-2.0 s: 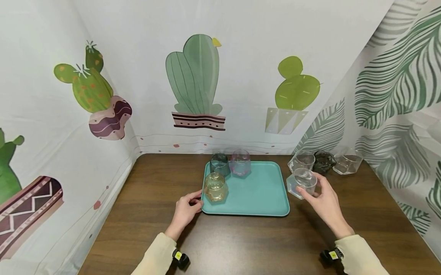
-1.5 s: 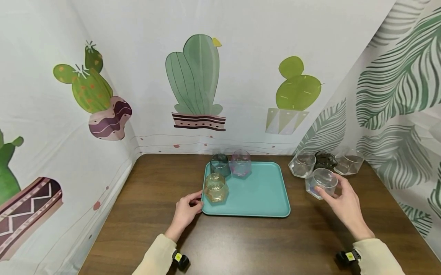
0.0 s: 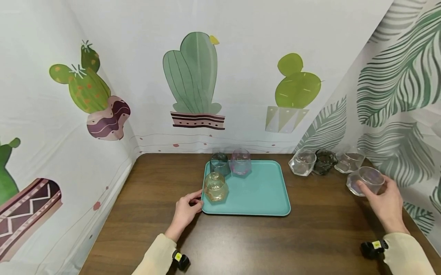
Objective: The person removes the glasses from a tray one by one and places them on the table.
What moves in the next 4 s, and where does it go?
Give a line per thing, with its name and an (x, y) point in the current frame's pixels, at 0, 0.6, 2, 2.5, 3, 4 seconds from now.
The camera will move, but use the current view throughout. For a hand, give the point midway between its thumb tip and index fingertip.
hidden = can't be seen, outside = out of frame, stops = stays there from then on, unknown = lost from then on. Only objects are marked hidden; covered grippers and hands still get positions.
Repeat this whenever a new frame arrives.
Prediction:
right hand: (372, 181) (372, 181) (380, 187) (369, 189) (345, 188) (291, 182)

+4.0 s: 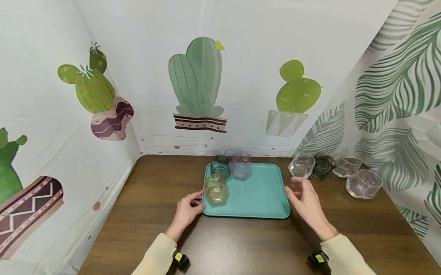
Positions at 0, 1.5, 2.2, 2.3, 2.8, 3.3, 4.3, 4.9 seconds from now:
pink glass: (240, 165) (240, 165) (241, 164) (242, 164) (242, 166) (246, 171) (261, 179) (273, 184)
right hand: (291, 184) (252, 165) (244, 161) (244, 160) (244, 161) (247, 166) (263, 176) (277, 181)

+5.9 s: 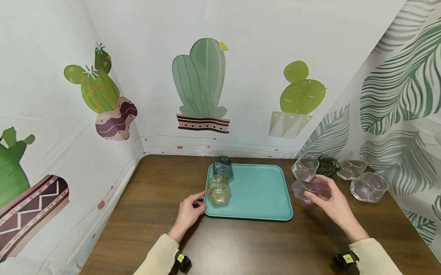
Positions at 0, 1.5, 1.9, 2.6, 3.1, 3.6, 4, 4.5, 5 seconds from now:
pink glass: (308, 188) (340, 186) stops
right hand: (314, 186) (348, 185) (349, 185) (350, 184) (351, 183) (352, 183) (356, 183) (348, 180) (327, 175)

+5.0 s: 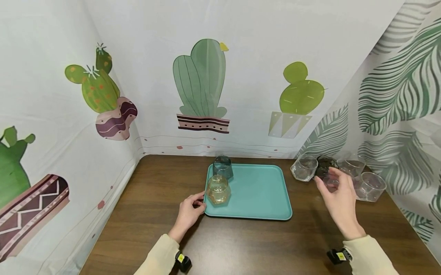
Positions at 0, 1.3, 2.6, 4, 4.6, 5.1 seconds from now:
dark blue-gray glass: (223, 167) (223, 167) (223, 167) (222, 166) (229, 167) (237, 170)
right hand: (326, 175) (275, 168) (242, 163) (224, 163) (230, 163) (238, 166)

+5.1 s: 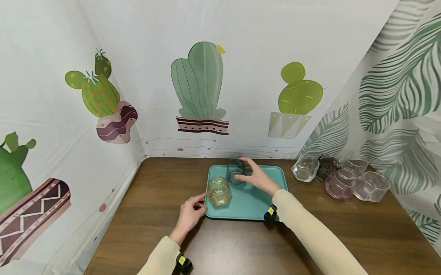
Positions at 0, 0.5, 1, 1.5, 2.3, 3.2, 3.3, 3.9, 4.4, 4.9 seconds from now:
dark blue-gray glass: (238, 171) (245, 175) (255, 178) (273, 179) (299, 183) (314, 186) (313, 186) (315, 187) stops
right hand: (238, 167) (247, 171) (258, 174) (277, 176) (305, 180) (321, 185) (321, 185) (323, 186) (326, 188) (328, 189)

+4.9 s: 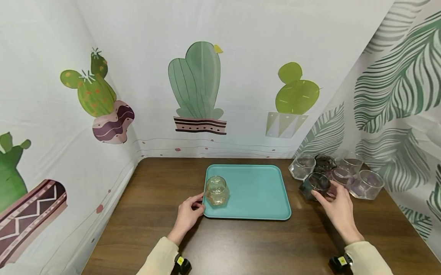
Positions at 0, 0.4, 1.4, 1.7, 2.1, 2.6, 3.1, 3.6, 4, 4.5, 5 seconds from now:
amber glass: (217, 191) (217, 191) (217, 191) (217, 191) (217, 191) (217, 191) (218, 191) (220, 191) (228, 193) (241, 194) (258, 196)
right hand: (324, 188) (327, 187) (287, 182) (270, 182) (248, 183) (230, 185) (217, 186) (218, 187) (226, 189) (240, 190) (258, 192)

